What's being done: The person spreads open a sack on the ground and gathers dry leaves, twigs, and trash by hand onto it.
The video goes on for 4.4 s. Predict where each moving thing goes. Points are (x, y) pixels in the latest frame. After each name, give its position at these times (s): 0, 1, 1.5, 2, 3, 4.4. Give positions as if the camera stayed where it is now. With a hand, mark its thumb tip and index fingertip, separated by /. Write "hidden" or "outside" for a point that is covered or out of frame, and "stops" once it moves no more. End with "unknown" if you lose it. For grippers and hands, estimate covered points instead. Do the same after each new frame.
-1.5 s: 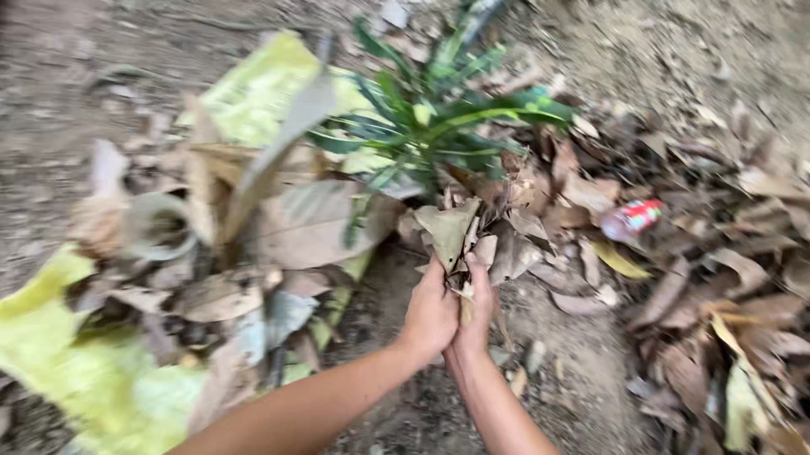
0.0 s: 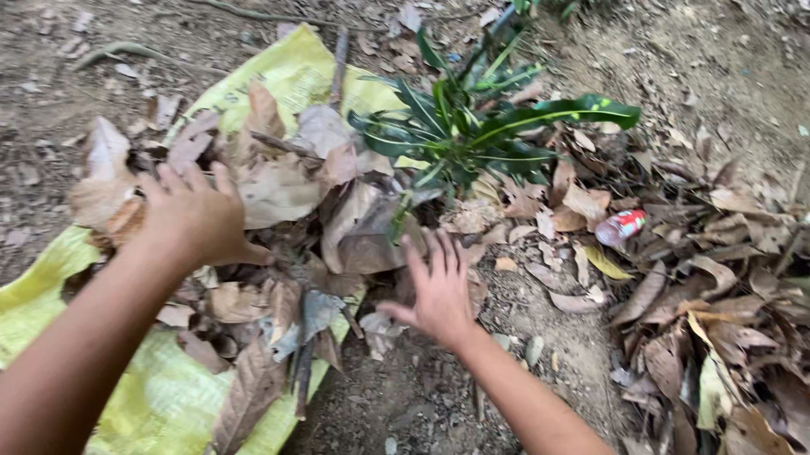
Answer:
bunch of dry brown leaves: hidden (481, 277) (486, 289) (453, 293) (466, 282) (286, 187)
left hand: (276, 255)/(220, 164) (500, 324)/(468, 268) (462, 319)/(471, 291) (438, 349)/(431, 292) (470, 291)/(438, 275) (298, 217)/(286, 194)
right hand: (377, 305)/(401, 237) (482, 312)/(477, 298) (518, 279)/(523, 268) (463, 234)/(473, 200) (469, 303)/(484, 281) (314, 217)/(346, 181)

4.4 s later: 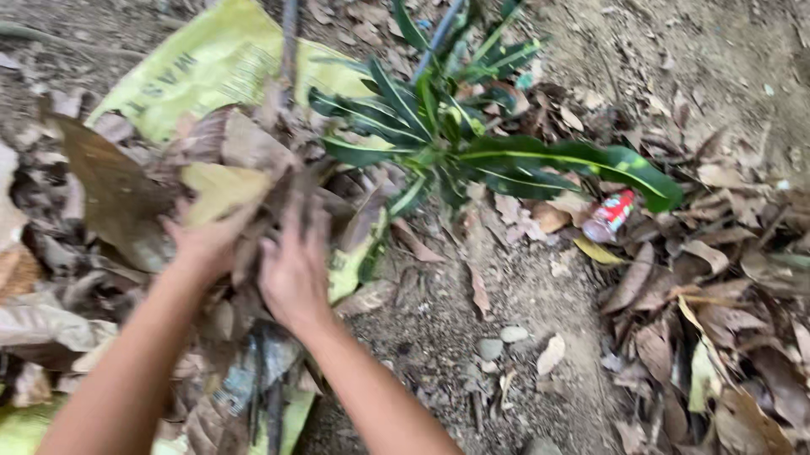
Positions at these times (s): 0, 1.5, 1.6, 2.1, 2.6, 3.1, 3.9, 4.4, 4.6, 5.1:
small handful of dry leaves: hidden (475, 291) (475, 291) (462, 292) (450, 326) (406, 263) (412, 254) (230, 88) (220, 124) hidden
left hand: (255, 232)/(237, 204) (438, 298)/(434, 270) (428, 280)/(421, 247) (434, 307)/(409, 267) (421, 355)/(421, 297) (413, 284)/(393, 276) (435, 274)/(404, 258) (255, 135)/(212, 91) (278, 182)/(193, 118) (398, 356)/(427, 283)
right hand: (273, 241)/(308, 195) (478, 297)/(492, 275) (496, 277)/(518, 261) (470, 252)/(476, 246) (459, 261)/(450, 242) (529, 279)/(547, 264) (437, 287)/(417, 267) (374, 245)/(361, 242) (435, 299)/(445, 278) (469, 365)/(463, 351)

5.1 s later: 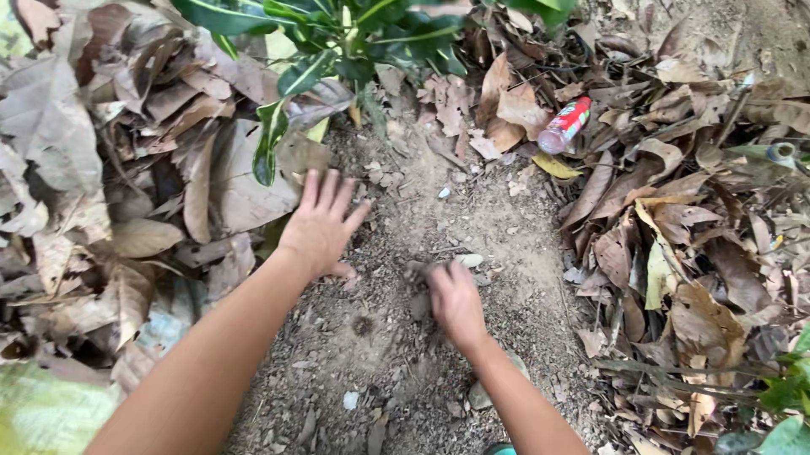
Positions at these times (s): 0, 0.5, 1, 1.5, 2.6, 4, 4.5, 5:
red-labelled plastic bottle: (564, 124) (564, 124) (564, 124) (564, 124) (564, 124) (474, 161) (454, 210) (454, 210)
handful of leaf scraps: hidden hidden (350, 193) (420, 228) hidden hidden hidden hidden
left hand: (349, 282)/(373, 205) (311, 259)/(332, 240) (351, 207)/(343, 190) (416, 244)/(417, 224) (253, 136)/(148, 4) (410, 262)/(351, 206) (411, 259)/(353, 200) (383, 264)/(346, 190)
right hand: (430, 288)/(423, 275) (439, 181)/(468, 163) (448, 240)/(463, 219) (426, 240)/(432, 217) (430, 337)/(456, 293) (473, 188)/(472, 149) (518, 149)/(546, 126) (548, 248)/(592, 218)

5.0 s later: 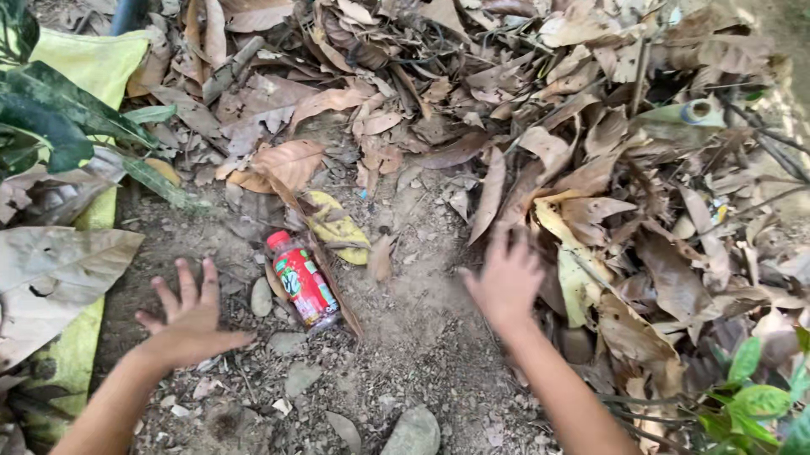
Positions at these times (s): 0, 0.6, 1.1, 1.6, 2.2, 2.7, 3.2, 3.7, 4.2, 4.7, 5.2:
red-labelled plastic bottle: (301, 281) (275, 276) (292, 322) (289, 353) outside hidden hidden hidden hidden hidden hidden
bundle of long dry leaves: (506, 202) (311, 239) (297, 230) (301, 246) hidden outside outside hidden hidden hidden hidden
left hand: (259, 334)/(201, 257) (311, 261)/(241, 247) (312, 242)/(246, 227) (303, 264)/(306, 247) outside outside outside (269, 424)/(235, 323) (315, 307)/(324, 294) (453, 446)/(460, 410) outside/(536, 398)
right hand: (455, 271)/(496, 228) (339, 293)/(337, 260) (437, 254)/(474, 240) (319, 266)/(326, 242) outside outside (299, 278)/(312, 244) (315, 327)/(329, 289) (383, 373)/(396, 334) outside outside

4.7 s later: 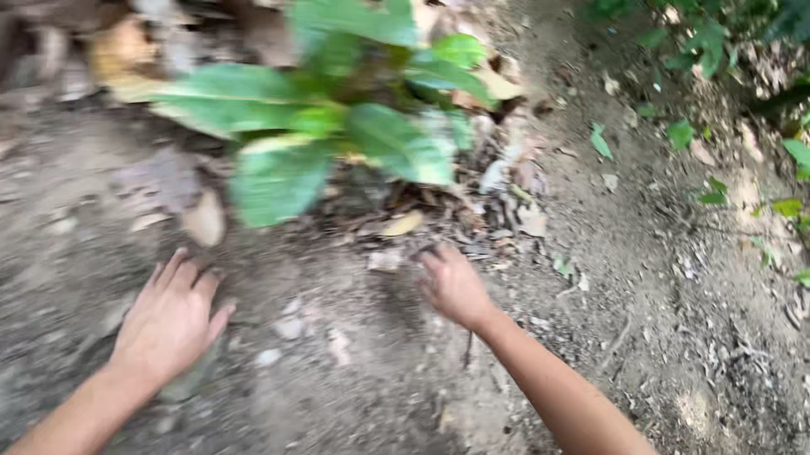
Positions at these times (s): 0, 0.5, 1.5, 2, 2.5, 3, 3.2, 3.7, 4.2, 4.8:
bunch of twigs and leaf debris: (399, 221) (399, 221) (402, 239) (404, 228) (386, 265) (356, 282) (351, 278) (346, 277) (295, 266) hidden
left hand: (231, 310)/(217, 279) (394, 251)/(327, 220) (390, 263)/(327, 246) (395, 261)/(370, 247) (267, 294)/(214, 289) (387, 323)/(332, 279) (346, 315)/(276, 258) (335, 267)/(293, 232) (308, 285)/(285, 274) unknown
right hand: (419, 283)/(421, 259) (560, 246)/(578, 248) (509, 190)/(522, 179) (417, 270)/(423, 248) (510, 226)/(527, 218) (410, 261)/(404, 258) (457, 247)/(465, 234) (371, 301)/(393, 268) (326, 283)/(315, 258) unknown

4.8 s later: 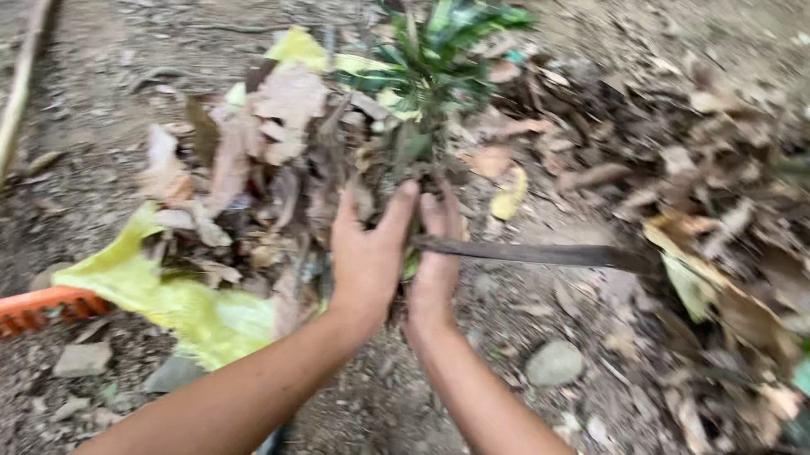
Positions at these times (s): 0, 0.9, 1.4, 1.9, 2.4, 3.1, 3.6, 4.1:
bunch of twigs and leaf debris: (402, 190) (322, 234) hidden hidden hidden hidden hidden hidden
small clump of torn dry leaves: hidden hidden outside (478, 364) (478, 364) (496, 336) (482, 324) (452, 277)
right hand: (434, 199)/(438, 174) (493, 304)/(488, 297) outside (593, 417)/(617, 432) (588, 354)/(607, 350) (591, 376)/(602, 365) (487, 352)/(515, 353) (444, 334)/(451, 297)

